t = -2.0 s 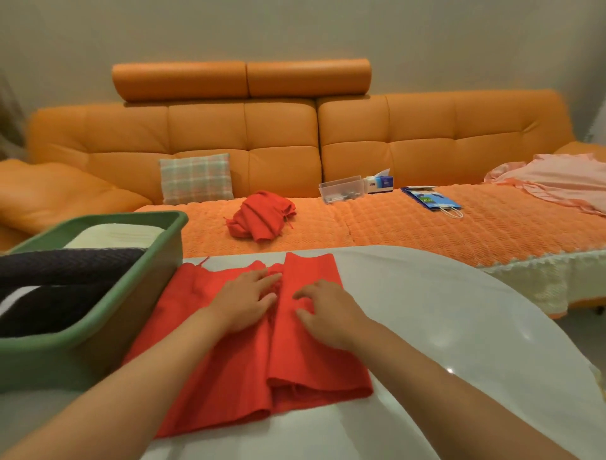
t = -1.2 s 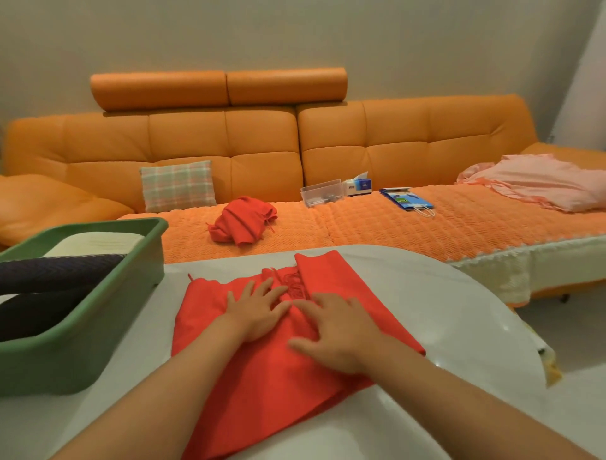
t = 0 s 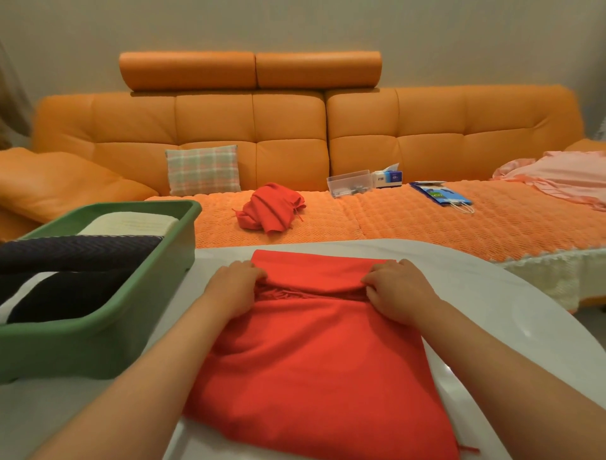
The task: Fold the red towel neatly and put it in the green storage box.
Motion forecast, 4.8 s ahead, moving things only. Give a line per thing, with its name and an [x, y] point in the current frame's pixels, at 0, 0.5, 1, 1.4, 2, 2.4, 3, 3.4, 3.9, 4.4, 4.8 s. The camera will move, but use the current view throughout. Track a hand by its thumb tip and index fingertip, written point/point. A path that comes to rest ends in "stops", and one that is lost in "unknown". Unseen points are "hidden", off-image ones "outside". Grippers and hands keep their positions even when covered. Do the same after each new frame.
red fringed towel: [322, 351] [320, 352] [318, 356] [311, 357] [313, 353] [321, 332] [316, 337] [309, 373] [313, 391] [301, 363] [309, 394]
left hand: [248, 284]/[264, 275] [247, 267]/[259, 267] [233, 319]/[247, 317] [261, 397]/[273, 343] [248, 301]/[251, 308] [284, 257]/[296, 241] [271, 249]/[272, 242] [226, 339]/[236, 327] [250, 443]/[286, 374] [223, 340]/[258, 324] [274, 317]/[274, 287]
right hand: [368, 283]/[362, 285] [394, 275]/[380, 273] [342, 316]/[326, 303] [308, 329]/[311, 306] [320, 270]/[305, 267] [372, 276]/[355, 251] [376, 261]/[371, 254] [389, 333]/[344, 315] [339, 357]/[324, 351] [331, 356]/[334, 342] [303, 322]/[302, 320]

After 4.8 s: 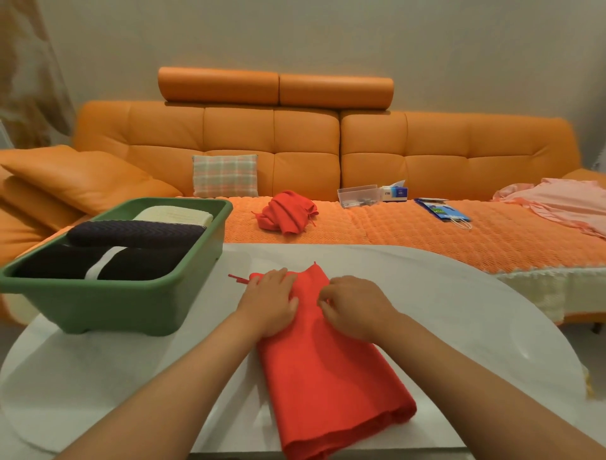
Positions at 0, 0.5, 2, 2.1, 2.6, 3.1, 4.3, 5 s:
red fringed towel: [322, 360] [318, 357] [320, 321] [318, 315] [328, 304] [316, 296] [327, 295] [329, 299]
left hand: [296, 297]/[295, 275] [297, 328]/[278, 292] [294, 360]/[288, 364] [294, 334]/[298, 330] [324, 285]/[323, 284] [313, 311]/[320, 294] [327, 310]/[325, 288] [306, 286]/[295, 287]
right hand: [321, 300]/[318, 301] [301, 308]/[302, 282] [368, 374]/[358, 363] [365, 337]/[361, 337] [350, 275]/[354, 282] [334, 322]/[330, 300] [339, 296]/[329, 281] [361, 289]/[360, 271]

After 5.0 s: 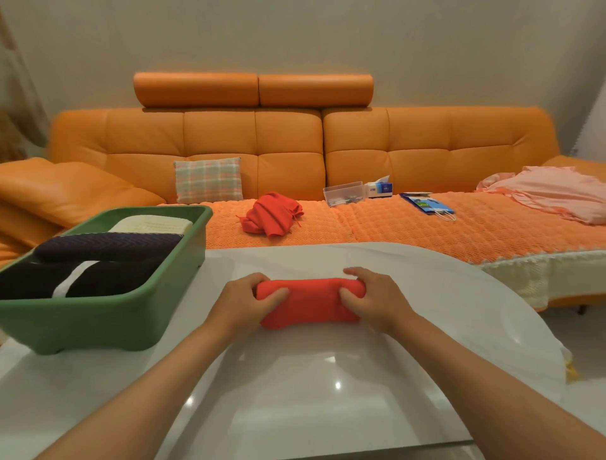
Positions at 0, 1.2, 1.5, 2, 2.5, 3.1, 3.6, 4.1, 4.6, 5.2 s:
red fringed towel: [311, 302] [307, 303] [314, 301] [296, 289] [154, 201] [132, 226] [135, 234] [130, 233] [136, 227] [136, 227]
left hand: [286, 289]/[276, 292] [270, 303]/[288, 261] [303, 322]/[307, 283] [264, 291]/[274, 275] [127, 223]/[142, 181] [120, 227]/[126, 213] [120, 227]/[129, 222] [123, 228]/[131, 219] [143, 184]/[148, 177] [262, 214]/[262, 204]
right hand: [341, 289]/[342, 271] [337, 318]/[321, 287] [338, 314]/[320, 287] [323, 298]/[306, 276] [192, 211]/[175, 181] [159, 232]/[137, 210] [145, 227]/[150, 225] [132, 233]/[140, 221] [172, 189]/[177, 183] [270, 227]/[277, 213]

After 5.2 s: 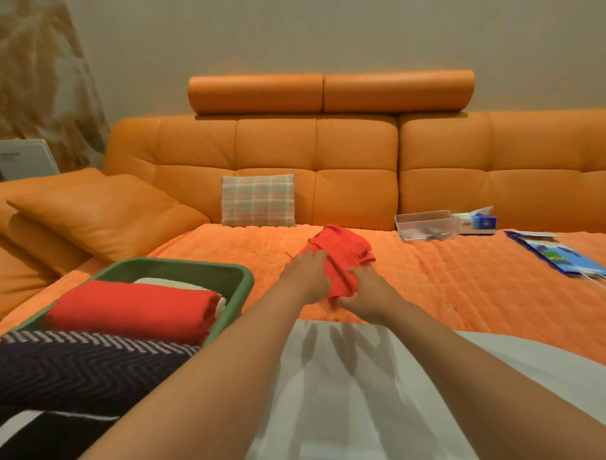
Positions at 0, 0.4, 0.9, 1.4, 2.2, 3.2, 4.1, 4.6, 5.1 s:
red fringed towel: [339, 258] [338, 254] [347, 280] [364, 422] outside outside outside outside outside
left hand: [325, 278]/[324, 258] [316, 278]/[323, 249] [326, 283]/[355, 263] outside outside outside outside outside outside
right hand: [335, 299]/[345, 272] [336, 286]/[338, 257] [379, 297]/[373, 295] outside outside outside [480, 445]/[463, 446] outside outside

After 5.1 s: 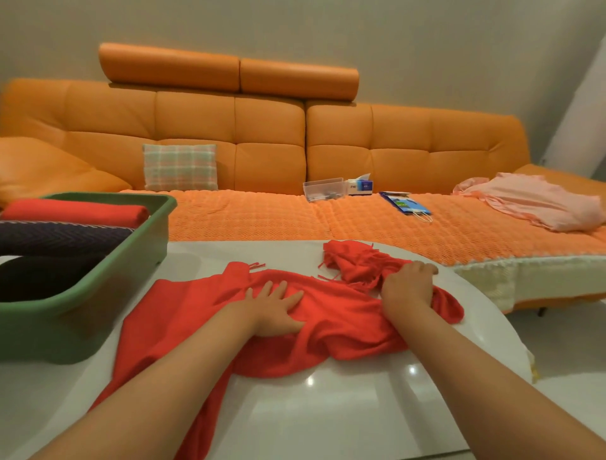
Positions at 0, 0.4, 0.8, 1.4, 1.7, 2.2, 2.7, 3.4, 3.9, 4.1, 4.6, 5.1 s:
red fringed towel: [298, 321] [299, 321] [301, 310] [290, 298] [300, 297] [310, 336] [303, 315] [308, 298] [302, 293] [315, 290] [322, 302] [322, 332]
left hand: [304, 326]/[302, 290] [270, 290]/[280, 278] [272, 327]/[263, 301] [234, 298]/[235, 267] [284, 348]/[280, 320] [272, 305]/[277, 309] [285, 303]/[266, 281] [344, 353]/[336, 348] [309, 322]/[301, 330] [304, 280]/[295, 297] [288, 317]/[316, 306] [292, 319]/[308, 316]
right hand: [396, 282]/[401, 277] [319, 323]/[318, 294] [333, 303]/[317, 279] [330, 323]/[327, 306] [356, 307]/[343, 305] [372, 305]/[358, 319] [341, 295]/[347, 276] [379, 324]/[387, 338] [361, 307]/[370, 319] [373, 270]/[379, 284] [381, 313]/[379, 309] [395, 318]/[420, 334]

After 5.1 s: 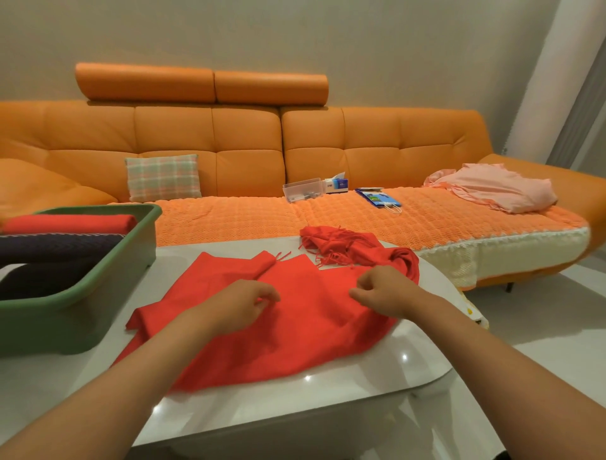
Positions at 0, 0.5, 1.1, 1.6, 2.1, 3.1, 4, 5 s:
red fringed towel: [294, 308] [275, 290] [268, 294] [283, 308] [286, 302] [272, 305] [271, 301] [284, 306]
left hand: [267, 300]/[282, 297] [255, 309]/[249, 281] [289, 350]/[300, 305] [311, 283]/[311, 280] [320, 299]/[314, 277] [225, 300]/[231, 281] [220, 309]/[229, 312] [245, 335]/[241, 330]
right hand: [353, 292]/[372, 302] [325, 318]/[310, 312] [326, 324]/[336, 344] [329, 278]/[330, 265] [340, 276]/[335, 258] [295, 338]/[282, 296] [254, 301]/[232, 303] [261, 320]/[256, 321]

